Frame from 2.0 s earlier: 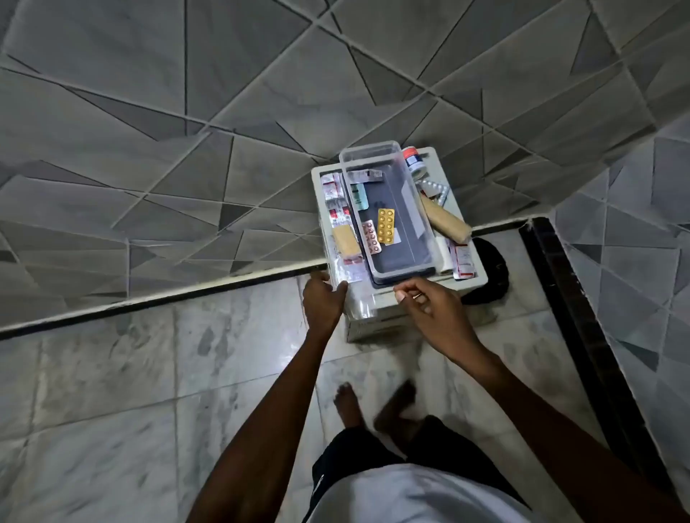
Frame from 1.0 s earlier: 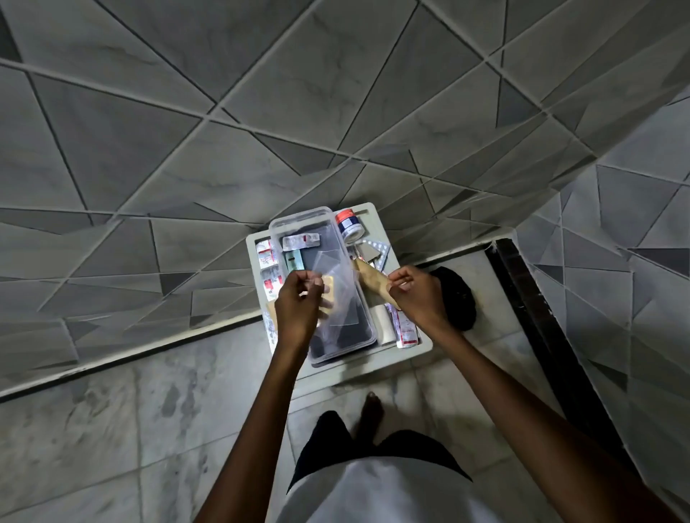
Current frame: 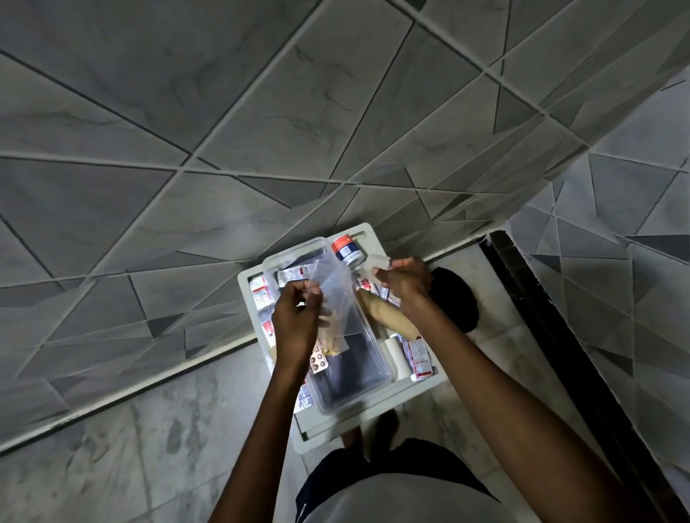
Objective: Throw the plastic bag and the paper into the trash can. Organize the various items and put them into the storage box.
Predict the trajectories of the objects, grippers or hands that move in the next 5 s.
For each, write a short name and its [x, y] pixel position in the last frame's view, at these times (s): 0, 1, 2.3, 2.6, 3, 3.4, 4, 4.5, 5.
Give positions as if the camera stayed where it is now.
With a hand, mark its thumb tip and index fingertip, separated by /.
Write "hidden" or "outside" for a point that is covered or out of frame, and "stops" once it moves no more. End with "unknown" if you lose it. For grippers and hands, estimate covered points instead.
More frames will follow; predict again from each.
clear plastic bag: [333, 302] [458, 290] hidden hidden hidden hidden hidden hidden hidden
small white paper piece: [374, 269] [479, 296] hidden hidden hidden hidden hidden hidden hidden
short tan bandage roll: [284, 364] [284, 364] [284, 364] [284, 364] [286, 363] [288, 361] [288, 301] [300, 281] [299, 279]
long tan bandage roll: [387, 314] [387, 314] [387, 314] [387, 314] [378, 313] [376, 304] [332, 281] [315, 276] [315, 276]
left hand: [314, 288]/[317, 286] [449, 280]/[446, 285] [423, 297]/[427, 294] [343, 327]/[344, 323] [288, 348]/[291, 345] [306, 391]/[269, 347] [304, 323]/[264, 290] [306, 302]/[287, 262] [306, 301]/[287, 261]
right hand: [371, 275]/[388, 269] [483, 300]/[481, 306] [461, 296]/[456, 292] [404, 324]/[404, 310] [384, 333]/[387, 305] [368, 321]/[384, 303] [327, 298]/[346, 280] [322, 299]/[323, 280] [323, 295]/[319, 284]

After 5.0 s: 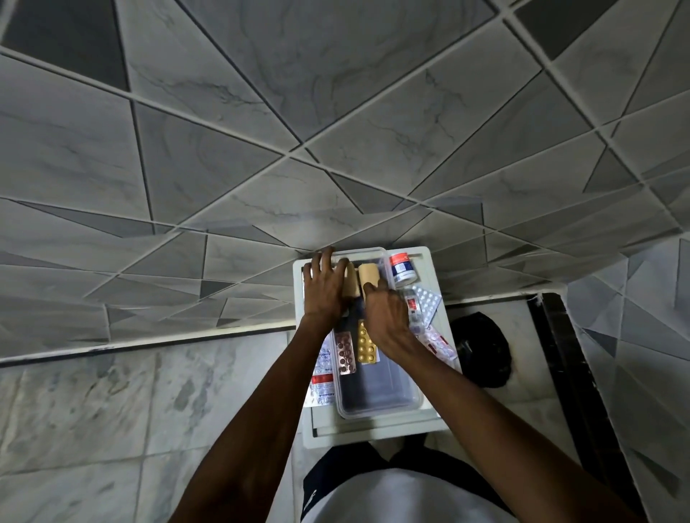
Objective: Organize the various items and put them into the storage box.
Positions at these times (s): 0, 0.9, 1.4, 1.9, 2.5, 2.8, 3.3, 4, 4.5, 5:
long tan bandage roll: [370, 281] [379, 292] stops
white gauze roll: hidden [422, 388] [451, 335] [463, 291] [383, 314] [377, 323] [373, 340] [384, 344] [388, 345] [392, 347]
small jar with red lid: [403, 269] [403, 269] [403, 269] [415, 267] [350, 307] [352, 308] [348, 309] [352, 308] stops
left hand: [352, 304]/[344, 261] [390, 366]/[394, 347] [407, 294]/[400, 274] [415, 279]/[406, 252] [354, 326]/[343, 290] [354, 328]/[345, 297] [343, 333]/[335, 296] [351, 333]/[344, 294] [392, 319]/[389, 294] [418, 330]/[416, 283]
right hand: [371, 302]/[369, 291] [437, 417]/[416, 361] [451, 369]/[447, 313] [455, 323]/[460, 276] [384, 340]/[378, 290] [376, 349]/[372, 302] [374, 368]/[368, 319] [395, 366]/[390, 329] [438, 336]/[442, 326] [427, 339]/[438, 340]

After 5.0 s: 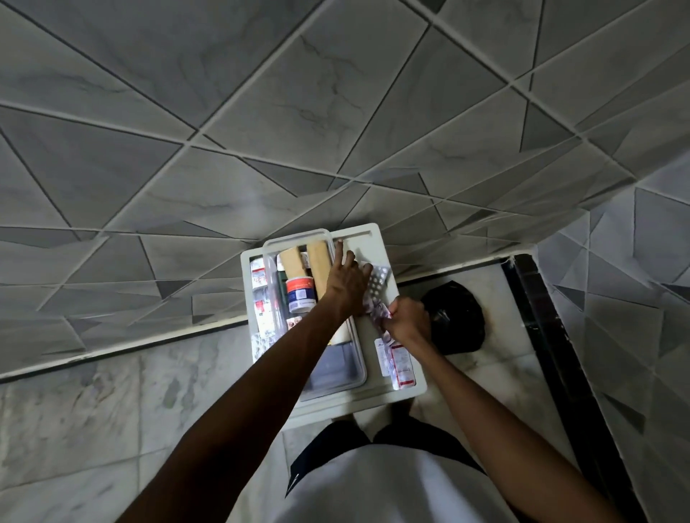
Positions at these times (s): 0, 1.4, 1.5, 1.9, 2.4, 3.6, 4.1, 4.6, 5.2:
small pink foil pill strip: [379, 314] [342, 317] [334, 325] [323, 326] [310, 335] [313, 339] hidden hidden hidden
silver pill strip with red mark: hidden [307, 339] [311, 340] hidden hidden [297, 349] hidden hidden hidden
blister pack of white round pills: [377, 283] [377, 283] [377, 283] [377, 283] [377, 283] [373, 289] [370, 287] [388, 286] [334, 336]
large silver pill strip with red stripe: [262, 344] [262, 344] [262, 344] [262, 344] [262, 344] [256, 368] [281, 334] [303, 350] [309, 358]
left hand: [367, 308]/[363, 261] [308, 358]/[300, 315] [313, 359]/[305, 316] [310, 363]/[302, 324] [316, 361]/[303, 317] [256, 349]/[244, 356] [274, 322]/[262, 322] [298, 337]/[280, 318] [294, 350]/[276, 333]
right hand: [376, 317]/[388, 316] [348, 333]/[355, 323] [339, 342]/[343, 327] [328, 345]/[332, 323] [318, 341]/[324, 328] [376, 306]/[371, 305] [358, 299]/[384, 281] [383, 298]/[394, 285] [334, 350]/[337, 332]

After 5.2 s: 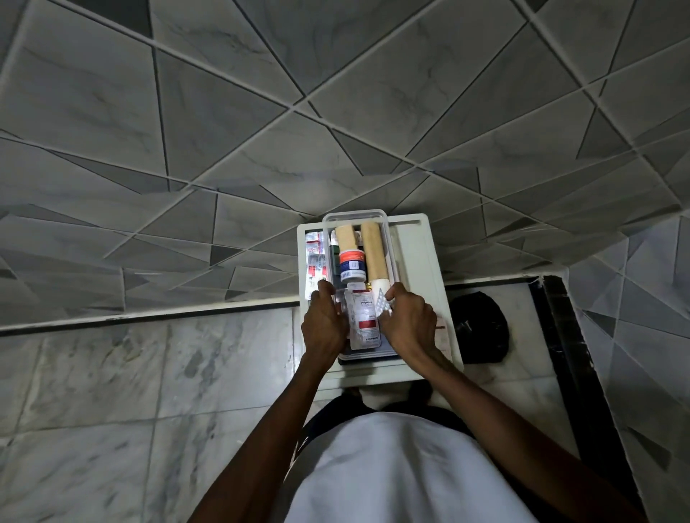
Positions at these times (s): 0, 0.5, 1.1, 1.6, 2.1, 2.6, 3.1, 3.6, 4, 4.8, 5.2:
blister pack of white round pills: [383, 305] [375, 318] [365, 333] [365, 333] hidden hidden hidden hidden hidden hidden hidden
large silver pill strip with red stripe: [362, 318] [359, 305] [361, 301] [361, 301] hidden hidden hidden hidden hidden hidden hidden
red and silver pill strip: [316, 274] [316, 274] [317, 273] [309, 263] [365, 322] [358, 305] [355, 317] [353, 314] hidden hidden hidden
pink pill strip with red line: [443, 339] [443, 339] [438, 331] [436, 325] [443, 319] [408, 323] [370, 328] [371, 328] [363, 334] hidden hidden
left hand: [348, 310]/[333, 293] [334, 305]/[335, 294] [327, 280]/[305, 277] [308, 266]/[300, 270] [364, 321]/[356, 316] [362, 316]/[352, 315] [342, 327]/[333, 316] [367, 326]/[341, 310] [351, 322]/[342, 312] [323, 257]/[301, 256] [321, 252]/[312, 262]
right hand: [387, 314]/[390, 298] [359, 331]/[366, 321] [393, 290]/[388, 288] [425, 343]/[445, 321] [436, 332]/[440, 322] [403, 308]/[402, 307] [366, 317]/[373, 311] [372, 321]/[370, 314] [365, 320]/[369, 310] [386, 288]/[384, 286] [406, 289]/[399, 285]

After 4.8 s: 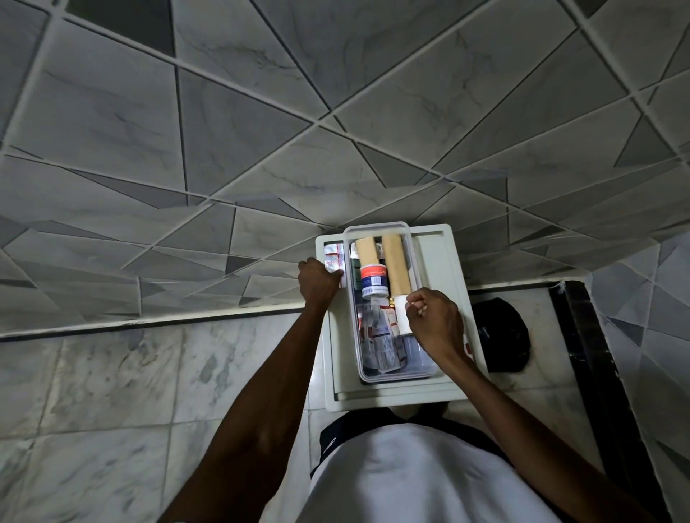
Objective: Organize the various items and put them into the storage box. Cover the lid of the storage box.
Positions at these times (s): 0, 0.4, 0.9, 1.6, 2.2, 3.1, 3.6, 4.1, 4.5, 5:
silver and purple pill strip: [334, 260] [333, 258] [367, 321] [371, 344] [372, 320] [367, 336] hidden hidden hidden hidden
white pill strip with red label: hidden hidden [456, 357] [438, 379] [444, 392] [520, 424] stops
clear plastic storage box: [389, 303] [389, 303] [389, 303] [389, 303] [389, 303] [389, 303] [391, 306] [441, 298] [435, 308] [425, 316]
dark blue box lid: hidden hidden hidden hidden hidden hidden hidden [375, 314] [353, 314] [353, 302]
left hand: [344, 272]/[320, 270] [342, 267]/[332, 277] [370, 326]/[365, 323] [374, 350]/[365, 346] [367, 322]/[368, 325] [361, 319]/[352, 314] [349, 307]/[355, 322] [362, 324]/[354, 323] [322, 315]/[321, 312] [335, 295]/[328, 278]
right hand: [412, 308]/[410, 305] [434, 309]/[426, 305] [459, 373]/[452, 334] [429, 344]/[409, 339] [420, 329]/[411, 322] [387, 301]/[377, 296] [425, 316]/[428, 307] [475, 313]/[477, 314] [463, 318]/[466, 321] [430, 294]/[433, 287]

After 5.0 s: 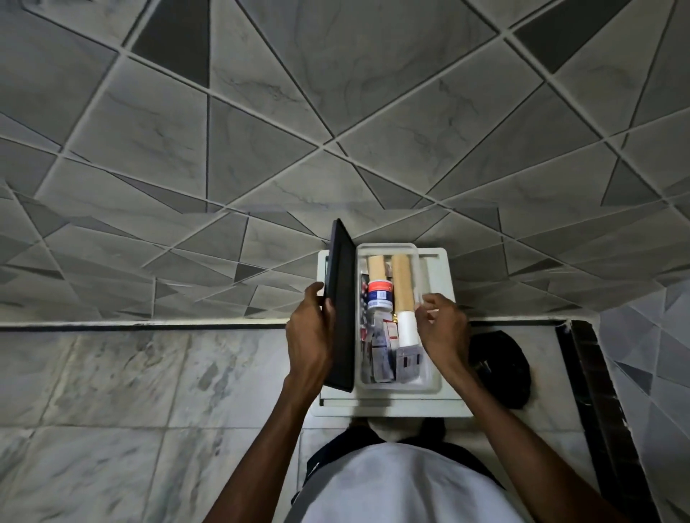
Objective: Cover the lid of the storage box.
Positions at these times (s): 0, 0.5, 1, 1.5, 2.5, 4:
clear plastic storage box: [397, 318] [397, 318] [397, 318] [397, 318] [394, 296] [394, 309]
dark blue box lid: [341, 305] [372, 304] [391, 313] [394, 312] [393, 320] [391, 325]
left hand: [325, 297]/[321, 282] [398, 321]/[388, 300] [361, 300]/[355, 301] [362, 280]/[352, 278] [364, 244]/[359, 247] [361, 257]/[356, 264]
right hand: [416, 307]/[420, 302] [390, 278]/[391, 280] [412, 286]/[431, 292] [415, 281]/[419, 284] [407, 245]/[413, 249] [409, 262]/[414, 267]

